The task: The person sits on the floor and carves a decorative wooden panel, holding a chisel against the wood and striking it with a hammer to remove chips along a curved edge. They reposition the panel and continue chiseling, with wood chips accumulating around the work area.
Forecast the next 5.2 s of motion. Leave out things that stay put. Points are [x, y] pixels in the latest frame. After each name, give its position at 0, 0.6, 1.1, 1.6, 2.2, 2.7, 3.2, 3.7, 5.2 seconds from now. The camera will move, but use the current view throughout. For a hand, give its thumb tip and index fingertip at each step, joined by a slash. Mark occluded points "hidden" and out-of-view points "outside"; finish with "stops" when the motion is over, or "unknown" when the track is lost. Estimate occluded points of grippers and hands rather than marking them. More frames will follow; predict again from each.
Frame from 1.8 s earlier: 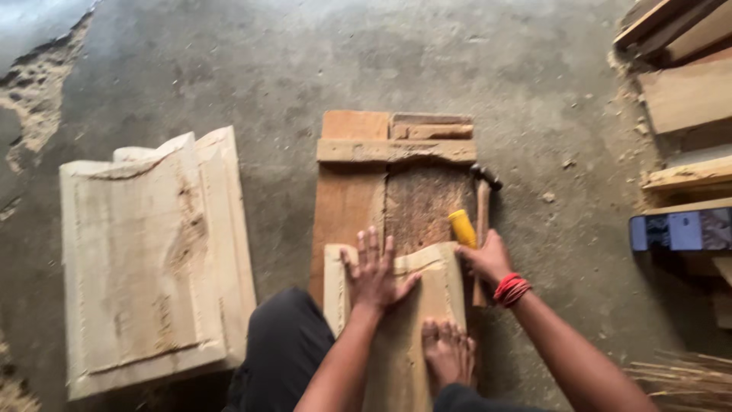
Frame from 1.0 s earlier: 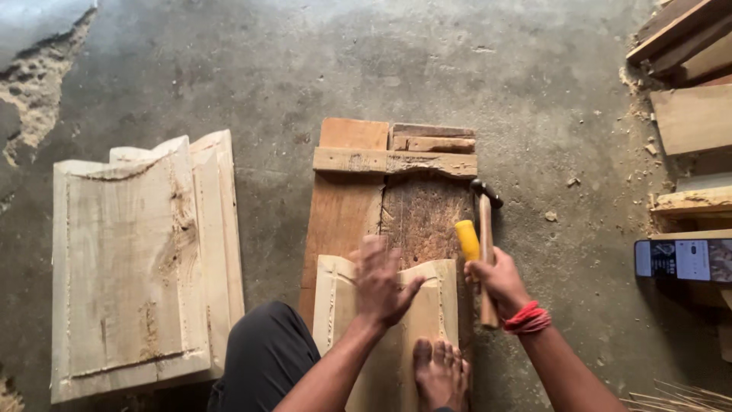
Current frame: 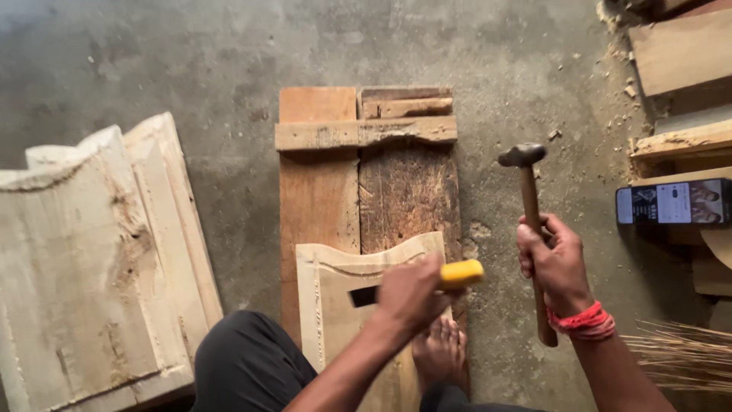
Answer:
yellow-handled chisel: [419, 283] [488, 238] [492, 242] [496, 239] [492, 230] [487, 227] [486, 228] [484, 228] [477, 225]
wooden-handled hammer: [534, 232] [596, 260] [605, 282] [615, 281] [594, 277] [593, 271] [593, 276] [593, 272] [577, 271]
left hand: [462, 286]/[433, 267] [499, 234]/[498, 226] [512, 238]/[501, 233] [515, 233]/[506, 231] [514, 225]/[500, 220] [512, 224]/[496, 218] [512, 227]/[495, 218] [510, 223]/[492, 220] [503, 225]/[485, 215]
right hand: [525, 233]/[524, 228] [584, 248]/[583, 249] [588, 263]/[598, 245] [599, 257]/[612, 246] [578, 253]/[588, 239] [574, 247]/[582, 232] [567, 256]/[574, 238] [580, 247]/[592, 232] [560, 246]/[569, 219]

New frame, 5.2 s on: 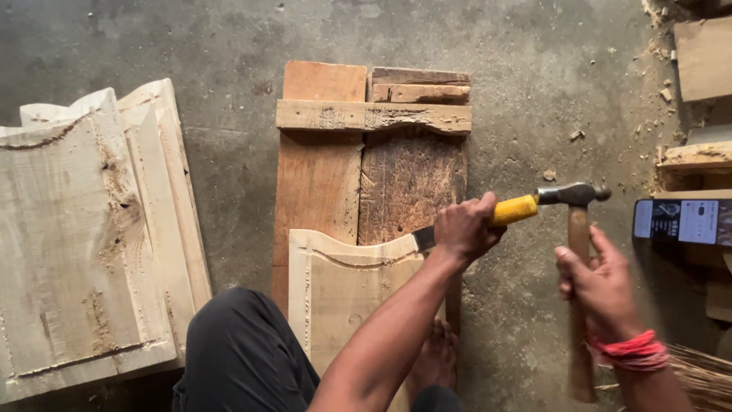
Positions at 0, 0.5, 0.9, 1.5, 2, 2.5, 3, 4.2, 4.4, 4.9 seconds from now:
yellow-handled chisel: [478, 221] [476, 221] [476, 221] [472, 222] [468, 221] [464, 222] [460, 222] [448, 230] [448, 234] [444, 237]
wooden-handled hammer: [579, 277] [600, 267] [592, 260] [593, 261] [570, 277] [590, 258] [571, 263] [546, 285] [616, 266] [603, 267]
left hand: [505, 222]/[487, 211] [502, 221]/[484, 215] [502, 223]/[483, 212] [499, 222]/[480, 212] [493, 223]/[477, 209] [488, 222]/[472, 214] [484, 224]/[467, 213] [473, 230]/[459, 224] [473, 234]/[459, 227] [471, 241]/[454, 230]
right hand: [563, 250]/[576, 222] [581, 239]/[590, 226] [580, 238]/[596, 220] [574, 235]/[586, 217] [553, 251]/[559, 232] [566, 236]/[578, 221] [563, 243]/[579, 226] [533, 264]/[539, 260] [596, 245]/[599, 242] [588, 246]/[607, 238]

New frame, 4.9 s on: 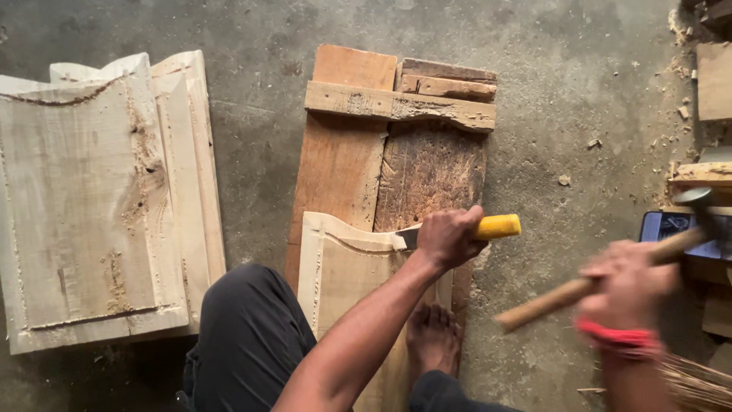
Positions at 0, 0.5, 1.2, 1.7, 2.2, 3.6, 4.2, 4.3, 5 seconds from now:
yellow-handled chisel: [461, 231] [454, 234] [449, 240] [441, 242] [437, 243] [419, 237] [414, 238] [413, 242] [407, 243]
wooden-handled hammer: [618, 271] [537, 302] [610, 283] [528, 312] [565, 306] [520, 302] [513, 295] [514, 303] [517, 301]
left hand: [487, 237]/[471, 225] [478, 243]/[466, 227] [473, 249]/[460, 233] [464, 248]/[456, 236] [454, 253]/[449, 234] [436, 240]/[428, 233] [429, 243]/[423, 236] [428, 246]/[423, 236] [423, 249]/[420, 238]
right hand: [604, 250]/[623, 244] [547, 278]/[552, 277] [581, 265]/[580, 271] [521, 287]/[526, 291] [542, 294]/[544, 294] [507, 284]/[508, 286] [518, 269]/[524, 277] [496, 288]/[502, 291] [492, 292]/[498, 295]

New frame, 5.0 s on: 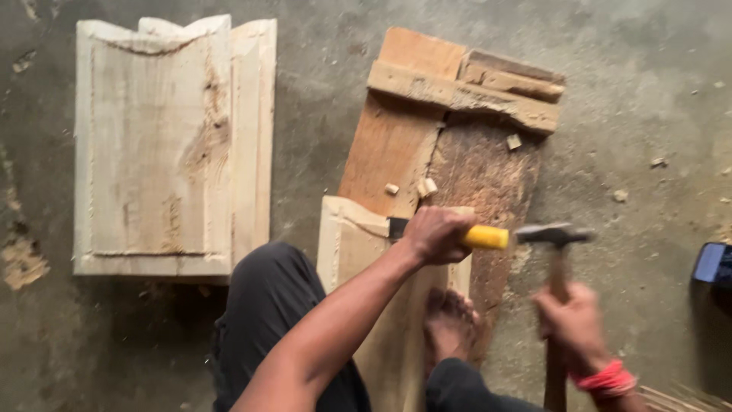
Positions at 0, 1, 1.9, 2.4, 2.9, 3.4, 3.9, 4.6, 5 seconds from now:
yellow-handled chisel: [451, 233] [440, 230] [505, 263] [553, 240] [533, 232] [528, 211] stops
wooden-handled hammer: [557, 309] [554, 302] [637, 322] [665, 320] [646, 325] [672, 289] [641, 267] stops
left hand: [466, 241]/[465, 230] [456, 241]/[454, 226] [524, 270]/[517, 257] [574, 234]/[566, 232] [552, 230]/[547, 224] [546, 207]/[538, 205] stops
right hand: [530, 296]/[536, 300] [525, 289]/[528, 291] [628, 287]/[637, 268] [661, 289]/[674, 284] [641, 290]/[659, 271] [664, 248]/[690, 233] [631, 232]/[651, 219] [621, 235]/[640, 224] [635, 233]/[660, 219]

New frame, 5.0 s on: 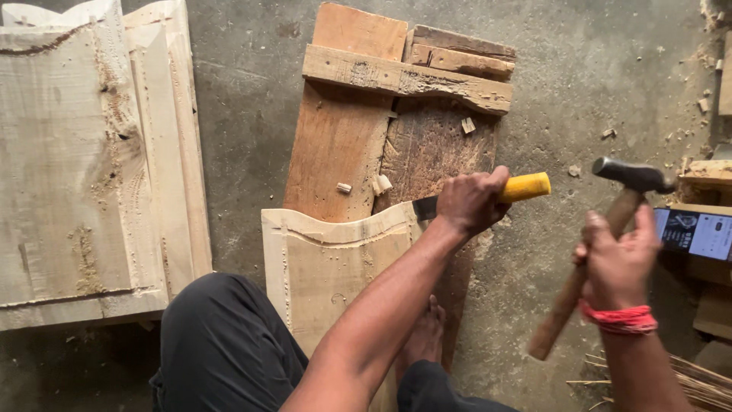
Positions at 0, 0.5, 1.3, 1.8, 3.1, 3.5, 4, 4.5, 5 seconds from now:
yellow-handled chisel: [484, 196] [480, 195] [476, 195] [473, 196] [464, 193] [460, 191] [457, 192] [455, 193] [451, 195]
wooden-handled hammer: [598, 248] [590, 254] [566, 259] [583, 247] [573, 231] [556, 246] [584, 234] [551, 241] [574, 233]
left hand: [506, 192]/[495, 185] [505, 189]/[491, 189] [499, 194]/[487, 187] [494, 191]/[482, 188] [488, 194]/[474, 181] [479, 189]/[469, 183] [477, 187]/[467, 182] [475, 185]/[466, 182] [472, 187]/[459, 188]
right hand: [590, 214]/[612, 197] [566, 222]/[580, 204] [558, 221]/[574, 209] [569, 212]/[585, 204] [570, 204]/[590, 201] [543, 212]/[558, 206] [554, 205]/[562, 206] stops

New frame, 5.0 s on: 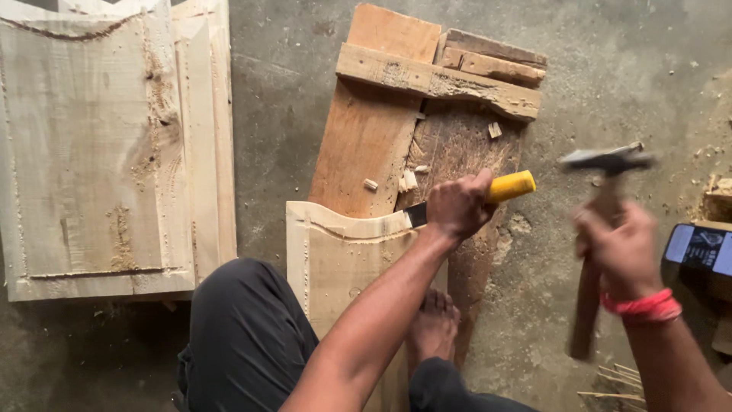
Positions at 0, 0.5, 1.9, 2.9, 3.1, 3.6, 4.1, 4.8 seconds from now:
yellow-handled chisel: [472, 198] [469, 198] [454, 205] [436, 208] [436, 216] [488, 268] [496, 199] [493, 192]
wooden-handled hammer: [597, 243] [627, 225] [571, 266] [633, 243] [591, 259] [615, 267] [628, 287] [612, 235]
left hand: [494, 191]/[481, 191] [486, 190]/[476, 191] [472, 194]/[464, 196] [451, 202]/[444, 203] [453, 205]/[445, 209] [501, 271]/[500, 263] [514, 191]/[507, 188] [516, 183]/[503, 184]
right hand: [575, 217]/[584, 216] [644, 190]/[640, 198] [549, 246]/[555, 242] [612, 215]/[619, 216] [580, 234]/[586, 228] [614, 246]/[615, 239] [624, 234]/[628, 239] [605, 189]/[611, 179]

